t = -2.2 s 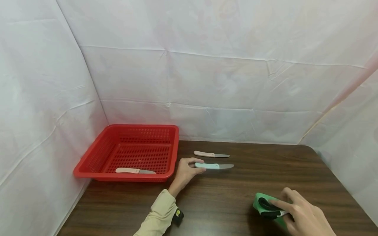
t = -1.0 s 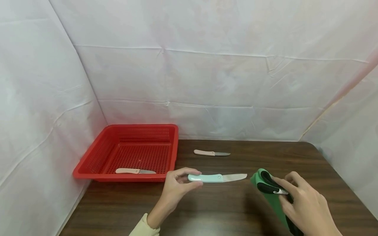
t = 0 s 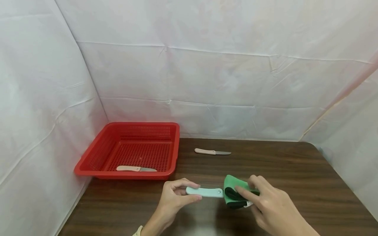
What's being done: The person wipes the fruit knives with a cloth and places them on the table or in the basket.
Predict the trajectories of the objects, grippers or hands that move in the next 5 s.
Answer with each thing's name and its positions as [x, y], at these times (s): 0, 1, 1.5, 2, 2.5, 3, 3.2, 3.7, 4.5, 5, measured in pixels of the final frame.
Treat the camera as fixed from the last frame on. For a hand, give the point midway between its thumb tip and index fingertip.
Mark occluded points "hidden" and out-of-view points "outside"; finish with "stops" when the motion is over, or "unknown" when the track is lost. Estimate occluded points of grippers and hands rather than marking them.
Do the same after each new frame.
mint-handled fruit knife: [215, 193] [208, 192] [208, 194] [212, 194] [208, 193] [205, 194] [205, 194] [212, 195] [206, 194] [204, 194]
green cloth with black trim: [238, 191] [246, 196] [253, 188] [235, 194] [236, 195] [245, 196] [248, 192] [235, 195] [241, 197] [248, 195]
left hand: [199, 194] [190, 193] [189, 194] [194, 194] [190, 195] [185, 194] [185, 194] [193, 197] [185, 196] [184, 196]
right hand: [246, 195] [255, 203] [264, 195] [245, 199] [247, 204] [254, 203] [258, 199] [244, 201] [250, 204] [258, 201]

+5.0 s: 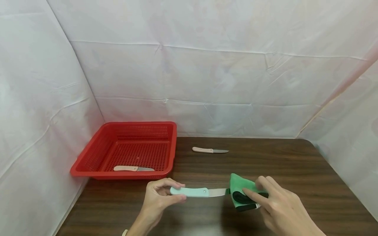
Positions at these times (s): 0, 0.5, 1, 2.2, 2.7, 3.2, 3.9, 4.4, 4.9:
green cloth with black trim: [245, 192] [240, 189] [231, 195] [246, 196] [248, 198] [249, 198] [250, 198] [251, 192] [237, 186]
left hand: [181, 195] [187, 195] [189, 194] [180, 190] [181, 186] [184, 190] [183, 189] [185, 194] [187, 193]
right hand: [255, 198] [250, 194] [240, 201] [256, 202] [258, 203] [259, 203] [260, 203] [262, 197] [248, 190]

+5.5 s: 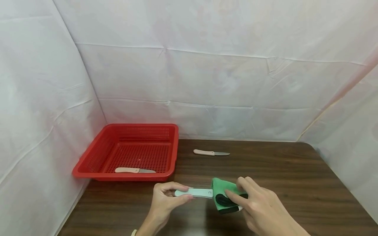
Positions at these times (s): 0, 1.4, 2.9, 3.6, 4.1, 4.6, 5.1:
green cloth with black trim: [227, 195] [235, 188] [242, 194] [236, 189] [231, 194] [238, 196] [243, 191]
right hand: [237, 199] [248, 192] [254, 200] [248, 194] [242, 198] [249, 200] [255, 198]

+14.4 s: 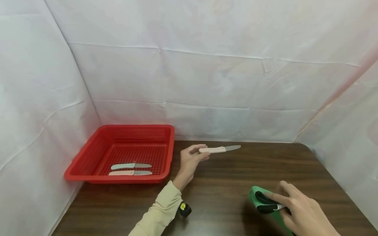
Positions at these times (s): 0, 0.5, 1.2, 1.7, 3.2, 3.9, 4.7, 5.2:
pink-handled fruit knife: [220, 149] [219, 162] [216, 188] [214, 192] [207, 196] [210, 198] [203, 198] [210, 198]
green cloth with black trim: [267, 203] [268, 194] [254, 181] [237, 189] [243, 189] [233, 198] [246, 195] [231, 196]
left hand: [207, 150] [202, 164] [198, 191] [196, 194] [187, 196] [186, 200] [180, 200] [189, 200]
right hand: [276, 204] [278, 194] [264, 182] [245, 196] [255, 195] [246, 205] [259, 200] [242, 201]

